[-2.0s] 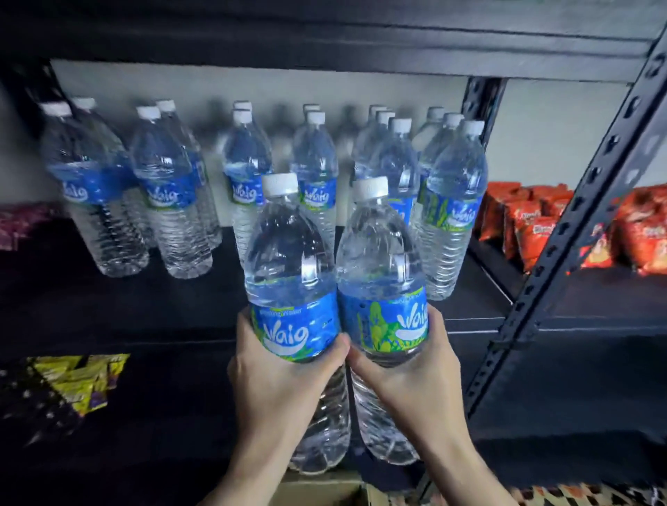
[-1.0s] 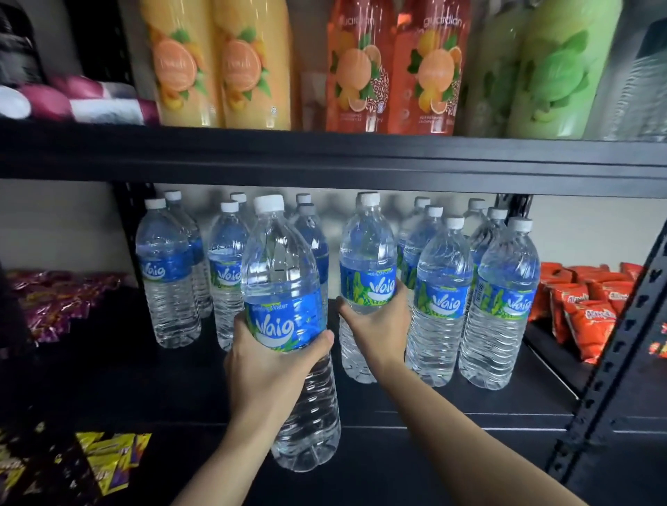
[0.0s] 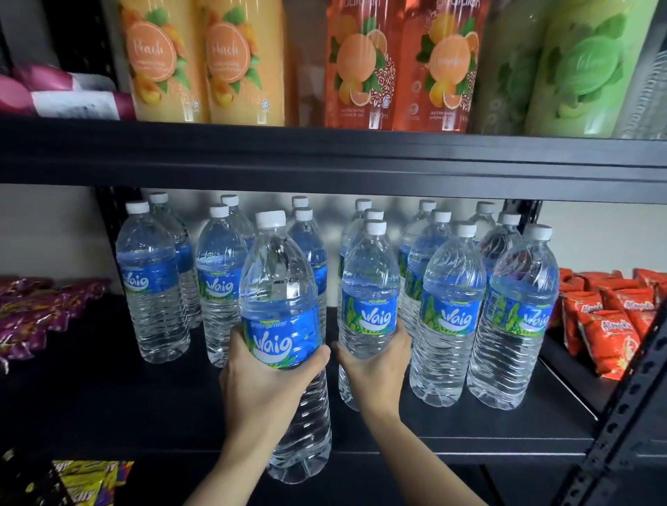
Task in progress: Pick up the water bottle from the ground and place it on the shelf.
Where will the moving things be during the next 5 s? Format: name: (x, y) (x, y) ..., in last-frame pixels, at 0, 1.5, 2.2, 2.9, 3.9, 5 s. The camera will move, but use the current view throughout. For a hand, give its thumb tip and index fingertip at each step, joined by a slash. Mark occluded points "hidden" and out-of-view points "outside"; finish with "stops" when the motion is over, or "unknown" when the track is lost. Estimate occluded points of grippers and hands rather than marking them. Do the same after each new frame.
clear water bottle with blue label: (283, 342) (303, 314) (303, 313) (302, 313) (322, 366) hidden
left hand: (328, 351)/(272, 329) (338, 333)/(291, 303) (335, 354)/(290, 325) (333, 356)/(290, 324) outside outside
right hand: (333, 346)/(389, 315) (353, 407)/(376, 377) (352, 410)/(377, 378) (355, 409)/(376, 382) outside outside

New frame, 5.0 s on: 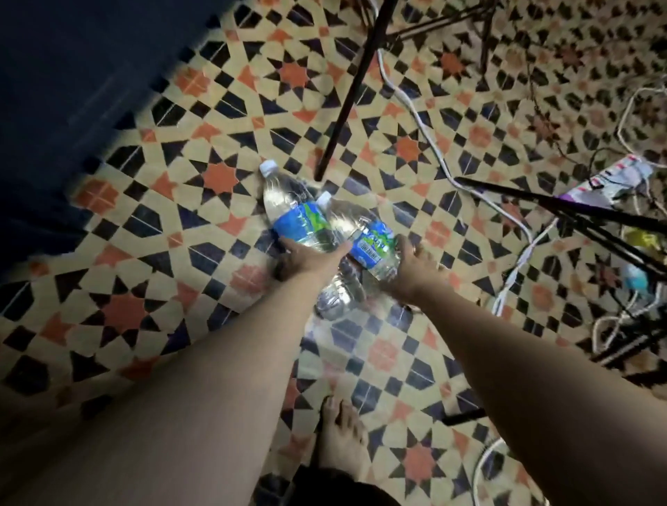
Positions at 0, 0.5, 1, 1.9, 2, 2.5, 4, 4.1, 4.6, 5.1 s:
clear water bottle with blue label: (305, 235) (276, 269) (237, 281) hidden hidden hidden hidden hidden hidden hidden
clear water bottle with blue label: (375, 248) (367, 281) (354, 302) (324, 360) (226, 472) hidden hidden hidden hidden hidden
left hand: (348, 242)/(278, 240) (277, 296)/(260, 284) (278, 289)/(210, 284) (113, 438)/outside unknown
right hand: (375, 282)/(400, 236) (339, 312)/(365, 307) (316, 299)/(371, 310) (266, 423)/(307, 352) unknown

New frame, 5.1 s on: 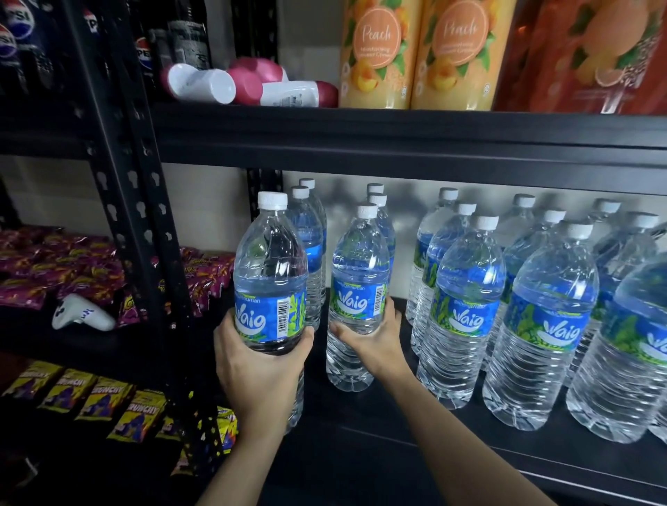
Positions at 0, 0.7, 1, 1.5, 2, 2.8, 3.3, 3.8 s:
clear water bottle with blue label: (270, 315) (274, 297) (278, 284) (275, 290) (277, 289) (285, 286) stops
left hand: (312, 330)/(249, 308) (310, 311)/(255, 291) (309, 298)/(259, 282) (309, 317)/(250, 286) (309, 342)/(269, 308) (310, 353)/(279, 316) (308, 352)/(278, 321) (306, 368)/(249, 347)
right hand: (328, 329)/(369, 296) (342, 388)/(375, 347) (343, 389)/(375, 348) (345, 390)/(374, 348) (343, 388)/(374, 351) (344, 385)/(375, 354) (344, 386)/(375, 351) (350, 391)/(381, 356)

